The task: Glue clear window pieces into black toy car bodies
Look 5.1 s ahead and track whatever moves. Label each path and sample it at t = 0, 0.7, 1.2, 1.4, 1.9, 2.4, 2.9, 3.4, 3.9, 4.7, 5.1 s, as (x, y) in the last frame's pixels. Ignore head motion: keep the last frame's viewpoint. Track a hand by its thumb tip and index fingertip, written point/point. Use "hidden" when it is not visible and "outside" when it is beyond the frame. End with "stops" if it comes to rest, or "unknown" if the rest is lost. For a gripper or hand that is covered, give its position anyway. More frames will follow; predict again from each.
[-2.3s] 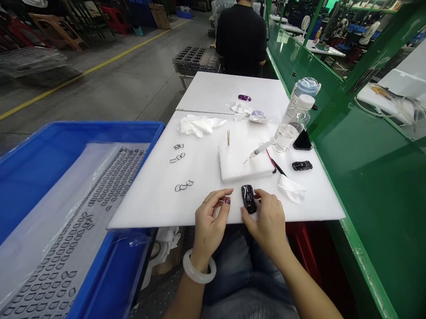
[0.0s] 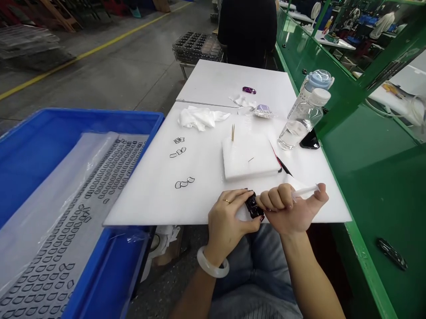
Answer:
clear glue syringe: (296, 193) (294, 211) (306, 212) (303, 211) (300, 216) (266, 156) stops
small white wiping cloth: (295, 182) (295, 182) (295, 182) (295, 182) (295, 182) (295, 182) (295, 182) (295, 182) (295, 182) (298, 185) (387, 126)
left hand: (253, 214)/(253, 193) (255, 213)/(253, 193) (257, 213)/(249, 195) (257, 213)/(249, 195) (258, 214)/(250, 196) (254, 217)/(250, 199) (257, 219)/(256, 193) (311, 255)/(329, 256) (254, 160)/(258, 161) (179, 178)/(182, 177) (181, 183)/(185, 182)
right hand: (327, 181)/(293, 208) (341, 214)/(291, 223) (358, 215)/(302, 225) (346, 212)/(297, 221) (338, 216)/(294, 224) (311, 150)/(275, 157) (371, 224)/(351, 219) (334, 255)/(323, 249) (266, 178)/(263, 167) (305, 176)/(301, 179) (404, 121)/(387, 125)

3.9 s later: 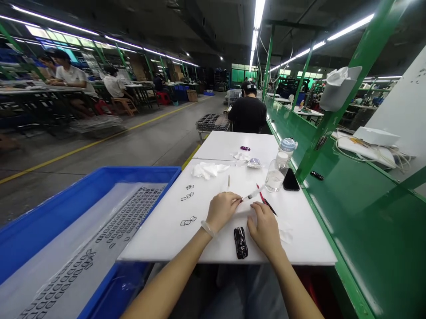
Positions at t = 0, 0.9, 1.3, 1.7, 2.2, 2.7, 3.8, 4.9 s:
small white wiping cloth: (285, 232) (281, 222) (319, 173) (279, 159) (318, 191) (324, 174) (270, 235) (255, 241)
clear plastic bottle with white cap: (277, 173) (277, 173) (277, 173) (274, 174) (329, 168) (296, 185) (280, 178) (280, 178)
clear black-edged window piece: (188, 222) (188, 222) hidden hidden hidden (217, 226) (228, 236) (235, 235)
left hand: (241, 200)/(244, 200) (185, 216)/(187, 216) (185, 221)/(188, 221) (184, 226)/(192, 224) (197, 230)/(202, 236) (217, 230)/(217, 226) (230, 237)/(229, 234) (233, 248)/(236, 231)
right hand: (252, 215)/(250, 205) (283, 212)/(283, 216) (324, 170)/(320, 172) (277, 159)/(281, 154) (325, 182)/(320, 175) (313, 176)/(319, 173) (253, 229)/(247, 228) (255, 232)/(251, 233)

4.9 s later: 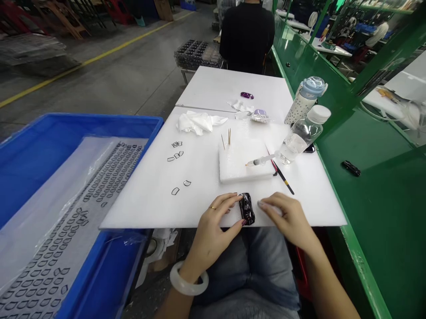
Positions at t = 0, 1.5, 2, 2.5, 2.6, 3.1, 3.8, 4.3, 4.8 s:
black toy car body: (247, 208) hidden (425, 292) (425, 292) hidden hidden hidden hidden hidden
black toy car body: (351, 167) (361, 181) (243, 210) stops
clear glue syringe: (262, 160) (262, 160) (262, 160) (282, 168) (276, 184) (286, 203) (284, 211) (292, 212) (286, 221)
small white wiping cloth: (262, 205) (268, 188) stops
right hand: (265, 200)/(260, 199) (363, 185)/(367, 176) (246, 212)/(252, 196) (263, 170)/(257, 173) (265, 185)/(257, 185) (313, 190)/(282, 218) (314, 205)/(278, 223) (330, 210)/(286, 225) (319, 219)/(281, 231)

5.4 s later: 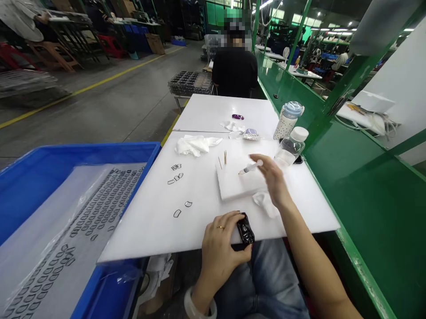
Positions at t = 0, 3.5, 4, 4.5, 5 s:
black toy car body: (245, 229) (241, 217) stops
small white wiping cloth: (265, 203) (315, 142) (307, 133) (328, 165) (294, 127)
clear plastic bottle with white cap: (290, 148) (290, 148) (291, 152) (333, 144) (283, 146)
clear black-edged window piece: (177, 214) hidden hidden hidden (235, 218)
right hand: (273, 159)/(258, 166) (322, 136)/(313, 143) (309, 135)/(314, 128) (334, 150)/(335, 148) (292, 130)/(296, 126)

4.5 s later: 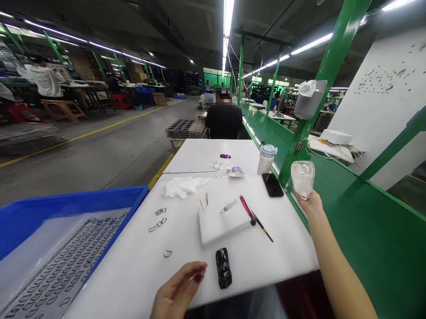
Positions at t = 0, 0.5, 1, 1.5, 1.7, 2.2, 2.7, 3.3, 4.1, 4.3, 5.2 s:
black toy car body: (305, 189) (305, 189) (305, 189) (305, 189) (305, 189) (305, 189) (305, 189) (305, 189) (324, 206) (326, 208) (224, 276)
small white wiping cloth: (303, 196) (263, 168) (211, 263) (208, 267) (237, 254) (242, 270) (254, 241) stops
clear plastic bottle with white cap: (303, 177) (257, 185) stops
clear black-edged window piece: hidden (213, 265) (206, 269) (203, 272) (215, 274) (225, 270) hidden hidden hidden hidden hidden
right hand: (304, 182)/(304, 180) (262, 172)/(266, 167) (213, 274)/(210, 271) (216, 277)/(210, 274) (237, 262)/(232, 262) (233, 267)/(230, 268) (248, 244)/(247, 238) (220, 268)/(222, 248) (328, 212)/(330, 209) (330, 209)/(335, 209) (228, 214)/(230, 220)

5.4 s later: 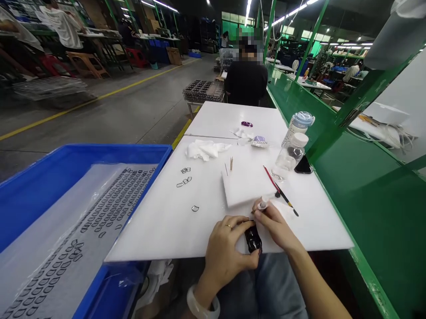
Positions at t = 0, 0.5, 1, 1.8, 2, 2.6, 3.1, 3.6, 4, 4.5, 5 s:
clear glue syringe: (263, 205) (291, 220) (291, 229) (296, 235) (296, 240) (261, 178) stops
small white wiping cloth: (282, 210) (282, 210) (282, 210) (282, 210) (282, 210) (282, 210) (273, 223) (277, 273) (299, 234) (273, 236) (286, 258)
clear black-edged window piece: (195, 208) (195, 208) (195, 208) (195, 208) (195, 208) (195, 208) (195, 208) (195, 208) (212, 217) (239, 230) (264, 261)
left hand: (251, 250)/(255, 225) (252, 247)/(254, 224) (251, 246)/(254, 224) (251, 246)/(254, 224) (253, 248)/(255, 224) (253, 250)/(254, 224) (254, 227)/(257, 221) (279, 244)/(274, 250) (199, 209)/(202, 204) (232, 232)/(235, 226) (259, 260)/(261, 253)
right hand: (261, 212)/(261, 214) (316, 212)/(289, 237) (318, 222)/(286, 242) (329, 233)/(292, 247) (324, 235)/(291, 251) (272, 171)/(259, 170) (273, 215)/(272, 218) (294, 248)/(274, 245) (315, 218)/(309, 225) (260, 236)/(265, 240) (271, 264)/(277, 258)

